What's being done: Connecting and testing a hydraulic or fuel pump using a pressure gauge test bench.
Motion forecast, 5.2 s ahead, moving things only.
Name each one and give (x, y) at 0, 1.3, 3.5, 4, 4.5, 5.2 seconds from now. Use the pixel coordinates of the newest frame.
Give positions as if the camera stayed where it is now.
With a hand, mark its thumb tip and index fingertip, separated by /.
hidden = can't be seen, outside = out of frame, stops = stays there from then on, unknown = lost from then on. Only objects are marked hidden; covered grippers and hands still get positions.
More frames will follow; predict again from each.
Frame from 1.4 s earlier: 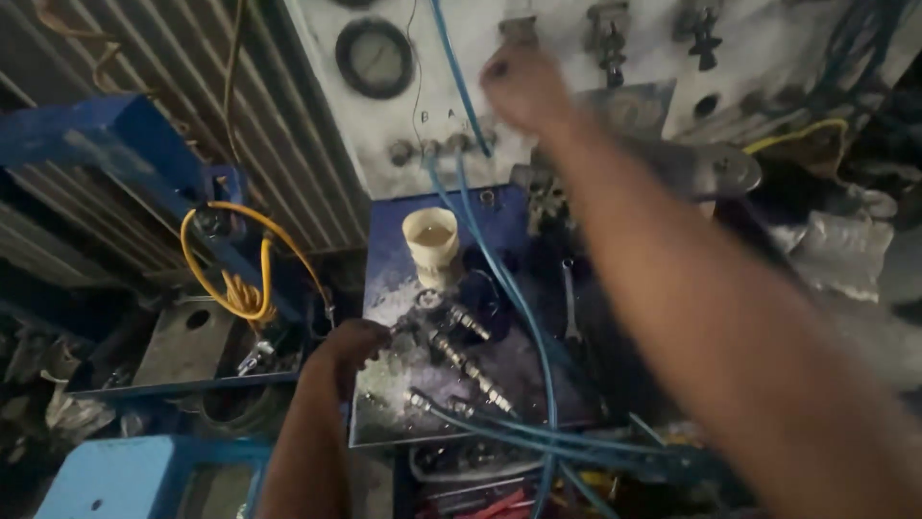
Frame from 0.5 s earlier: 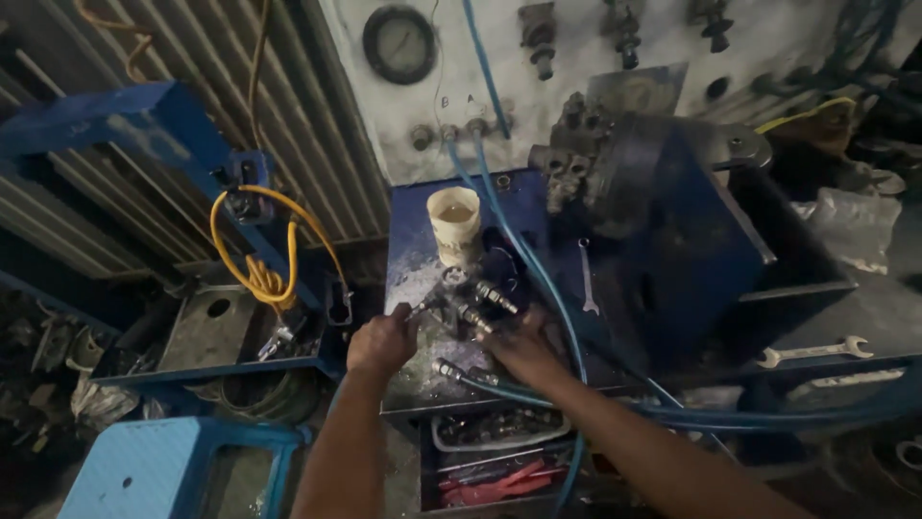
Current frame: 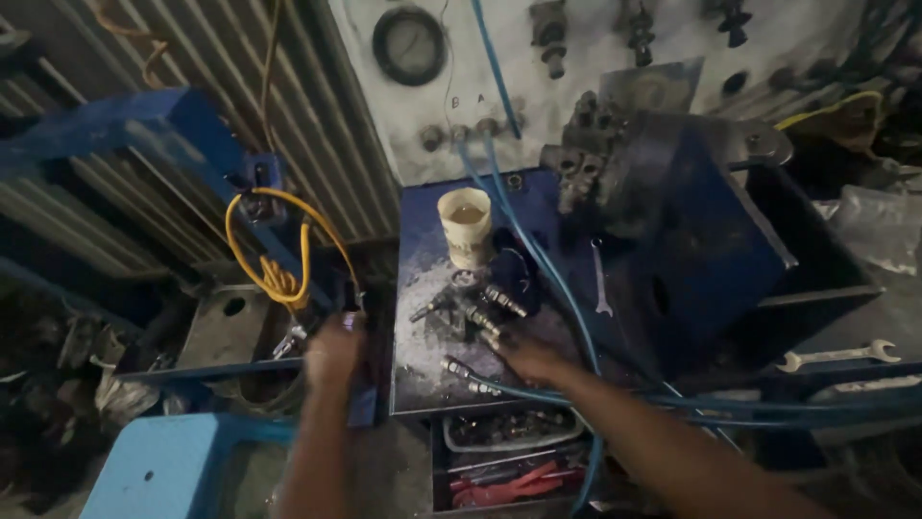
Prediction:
metal valve body with ports: (464, 304) (472, 304) hidden hidden hidden (450, 403)
small combination wrench: (599, 277) (599, 277) (599, 277) (599, 277) (625, 266) (611, 298)
metal hose fitting: (491, 333) (499, 357) hidden hidden hidden (505, 469)
metal hose fitting: (507, 303) (508, 314) hidden hidden hidden (545, 471)
long blue hose with coupler: (691, 405) (703, 458) hidden hidden hidden hidden
left hand: (361, 315)/(345, 320) (434, 282)/(464, 285) unknown
right hand: (487, 340)/(496, 332) (509, 386)/(517, 367) (561, 348)/(563, 341) (588, 309)/(609, 296) (618, 285)/(635, 288) (602, 316)/(614, 312)

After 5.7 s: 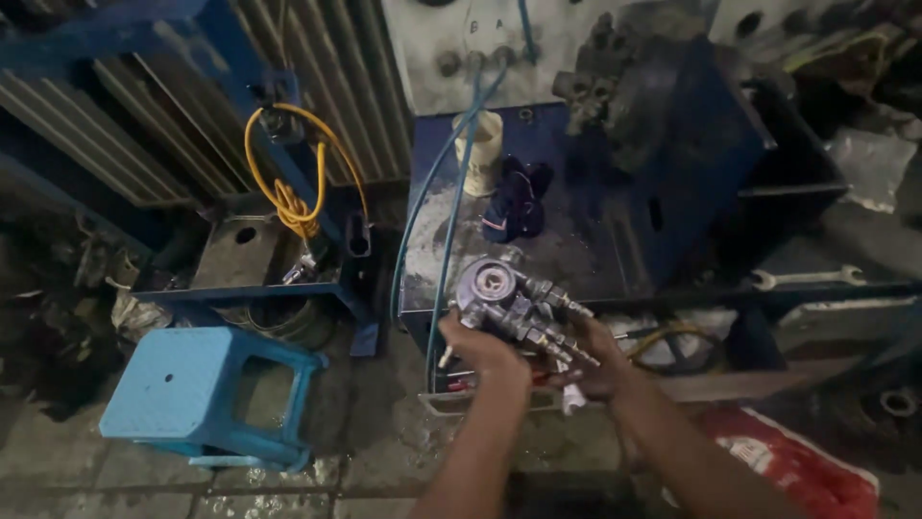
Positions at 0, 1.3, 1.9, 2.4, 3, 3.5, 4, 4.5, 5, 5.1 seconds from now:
metal valve body with ports: (497, 297) (487, 387) (495, 380) (495, 472) (481, 478) (487, 401) (508, 423) (496, 431) (493, 437) (493, 441)
small combination wrench: hidden (622, 394) (585, 379) hidden hidden hidden hidden hidden (611, 477) (616, 483)
metal hose fitting: (556, 350) (563, 368) (565, 375) (558, 441) (530, 439) (558, 416) (575, 448) (578, 451) (579, 455) (580, 459)
metal hose fitting: hidden (503, 343) (521, 345) (514, 415) (522, 393) (532, 366) (562, 393) (547, 393) (546, 403) (548, 406)
metal hose fitting: (569, 304) (514, 348) (530, 352) hidden hidden hidden (558, 405) (541, 411) (542, 422) (542, 426)
left hand: (448, 307)/(475, 281) (452, 366)/(454, 361) (465, 357)/(449, 344) (464, 435)/(440, 454) (435, 460)/(429, 469) (448, 370)/(445, 354) (477, 390)/(473, 374) (462, 398)/(458, 379) (463, 409)/(458, 383) (460, 410)/(456, 385)
right hand: (580, 295)/(536, 314) (628, 385)/(613, 416) (585, 383)/(592, 387) (582, 470)/(589, 461) (557, 475)/(557, 445) (550, 389)/(553, 390) (578, 466)/(586, 448) (593, 446)/(598, 462) (584, 464)/(592, 486) (586, 472)/(589, 480)

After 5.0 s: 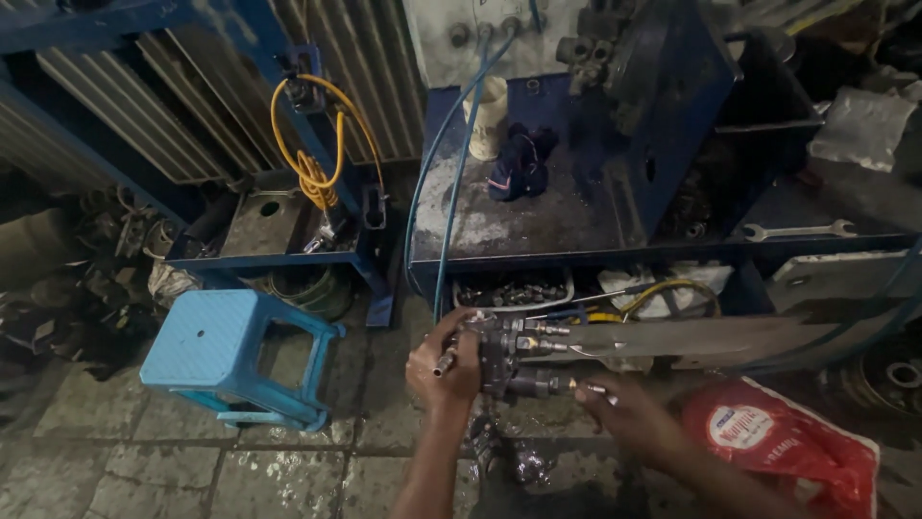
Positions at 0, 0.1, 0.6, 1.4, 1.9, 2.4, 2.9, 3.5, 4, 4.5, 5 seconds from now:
metal valve body with ports: (496, 358) (495, 360) (494, 358) (488, 351) (482, 318) (471, 269) (472, 248) (410, 272) (460, 356) (425, 358) (474, 317)
small combination wrench: (605, 398) (609, 401) (611, 406) hidden hidden hidden (575, 340) hidden hidden hidden (576, 290)
metal hose fitting: (576, 386) (577, 388) (576, 387) (568, 372) (562, 339) (544, 303) (546, 302) hidden hidden hidden hidden
metal hose fitting: (546, 327) (547, 330) (545, 328) (537, 317) (528, 284) (517, 245) (515, 223) (336, 249) (421, 333) (374, 335) (529, 299)
metal hose fitting: (542, 345) (541, 347) (541, 345) (528, 333) (521, 299) (511, 253) (512, 233) (333, 271) (385, 352) (350, 363) (514, 285)
left hand: (468, 331)/(464, 310) (465, 331)/(463, 311) (466, 334)/(461, 311) (457, 325)/(456, 311) (452, 289)/(451, 277) (446, 238)/(446, 223) (449, 223)/(450, 210) (401, 246)/(417, 237) (408, 410)/(407, 390) (469, 426)/(447, 401) (442, 281)/(447, 292)
right hand: (580, 394)/(588, 415) (582, 398)/(585, 408) (583, 398)/(584, 383) (573, 376)/(573, 366) (547, 339)/(550, 335) (540, 297)/(543, 307) (543, 278)/(549, 284) (543, 307)/(541, 324) (518, 369)/(521, 362) (531, 336)/(528, 324) (588, 303)/(581, 301)

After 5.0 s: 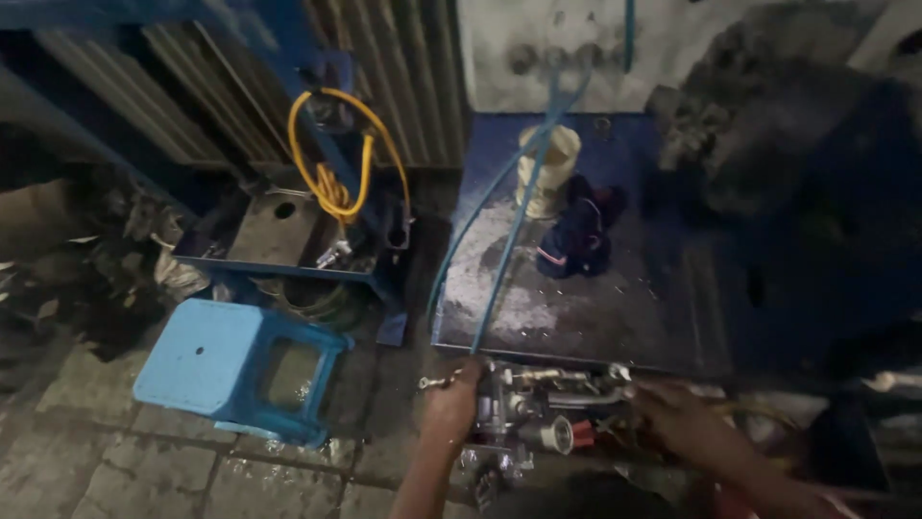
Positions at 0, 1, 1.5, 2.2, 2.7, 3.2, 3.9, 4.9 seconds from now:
metal valve body with ports: (503, 409) (523, 410) (527, 388) (547, 380) (572, 412) (571, 418) (581, 413) (579, 417)
small combination wrench: (625, 381) (652, 345) (668, 325) (696, 379) (724, 365) (710, 367) hidden hidden
metal hose fitting: (571, 398) (576, 376) (601, 396) (616, 417) (627, 433) (626, 446) hidden hidden
metal hose fitting: (555, 376) (524, 361) (579, 376) (595, 372) (629, 411) (625, 414) (635, 399) hidden
left hand: (470, 363)/(473, 368) (495, 361)/(514, 384) (529, 324)/(501, 331) (554, 321)/(536, 288) (565, 357)/(538, 345) (572, 358)/(553, 344) (580, 357)/(559, 343) (579, 351)/(557, 366)
right hand: (639, 404)/(628, 393) (618, 396)/(602, 382) (620, 358)/(625, 364) (634, 389)/(631, 386) (652, 441)/(671, 425) (648, 445)/(654, 418) (654, 407)/(639, 390) (651, 460)/(645, 445)

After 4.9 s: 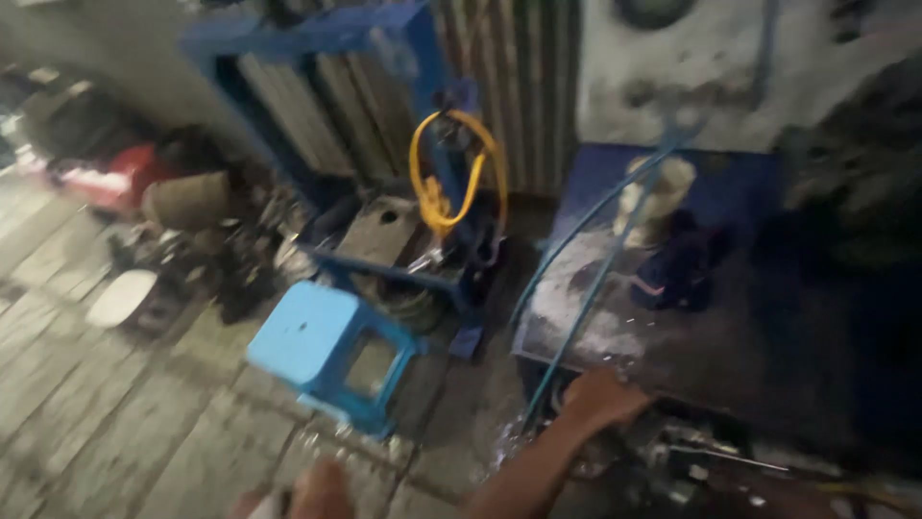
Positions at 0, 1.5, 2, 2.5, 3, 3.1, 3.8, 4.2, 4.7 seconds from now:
metal valve body with ports: (641, 454) (615, 471) (616, 460) (631, 442) (603, 450) (602, 447) (599, 425) (636, 456) (620, 461)
small combination wrench: hidden (795, 508) (740, 505) outside (816, 481) (815, 474) (809, 424) (806, 433) (803, 446)
metal hose fitting: hidden (700, 476) (687, 476) (700, 447) (695, 458) (688, 456) (694, 438) (705, 485) (689, 484)
metal hose fitting: hidden (675, 437) (671, 440) (692, 419) (650, 418) (651, 417) (652, 391) (683, 425) (668, 426)
left hand: (649, 385)/(622, 397) (600, 410)/(598, 433) (583, 417)/(597, 411) (605, 383)/(612, 388) (585, 387)/(600, 405) (582, 380)/(595, 396) (585, 368)/(602, 379) (650, 394)/(642, 388) (631, 413)/(623, 400)
right hand: outside/(711, 504) (782, 486)/(760, 517) (742, 490)/(726, 486) (740, 449)/(722, 473) (693, 481)/(697, 451) (685, 459)/(690, 454) (692, 445)/(707, 429) (715, 484)/(722, 476) (726, 495)/(712, 484)

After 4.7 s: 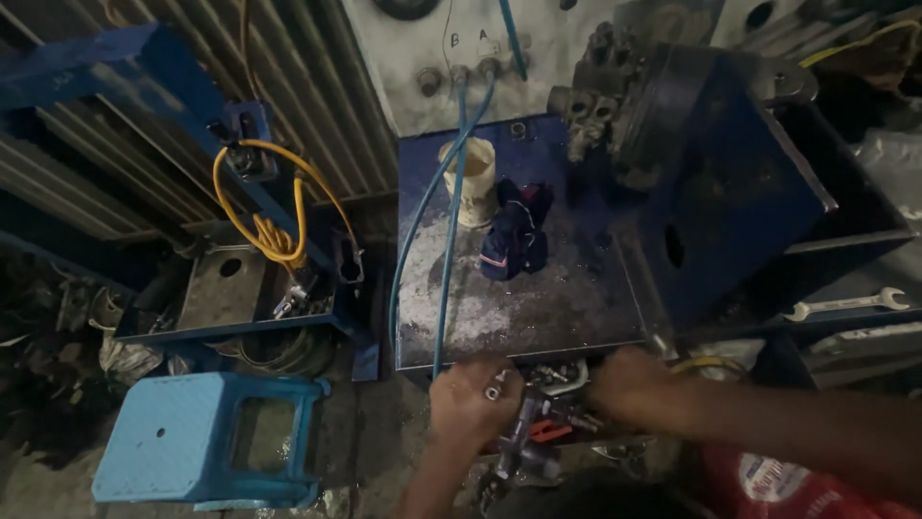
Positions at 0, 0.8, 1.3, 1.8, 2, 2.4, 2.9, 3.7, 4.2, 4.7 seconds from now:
metal valve body with ports: (521, 425) (503, 414) (506, 417) (492, 397) (491, 397) (498, 408) (496, 414) (505, 421) (504, 416) (505, 404)
small combination wrench: (651, 349) (593, 404) (587, 415) (637, 360) (639, 370) hidden hidden hidden hidden hidden
metal hose fitting: (579, 420) (560, 399) (554, 400) hidden hidden hidden hidden hidden hidden hidden
metal hose fitting: (550, 376) (542, 382) (534, 387) (536, 356) (532, 355) (539, 366) (534, 376) (547, 388) (543, 380) (552, 366)
left hand: (517, 378)/(510, 368) (473, 362)/(467, 356) (481, 365)/(479, 360) (450, 365)/(460, 357) (441, 361)/(458, 357) (448, 363)/(471, 365) (453, 363)/(467, 367) (471, 368)/(474, 365) (469, 366)/(473, 363) (470, 357)/(468, 354)
right hand: (611, 415)/(601, 409) (568, 362)/(568, 411) (553, 379)/(566, 407) (618, 349)/(604, 367) (620, 341)/(612, 373) (579, 375)/(581, 391) (565, 395)/(575, 381) (566, 406)/(566, 396) (560, 393)/(562, 389) (557, 380)/(558, 386)

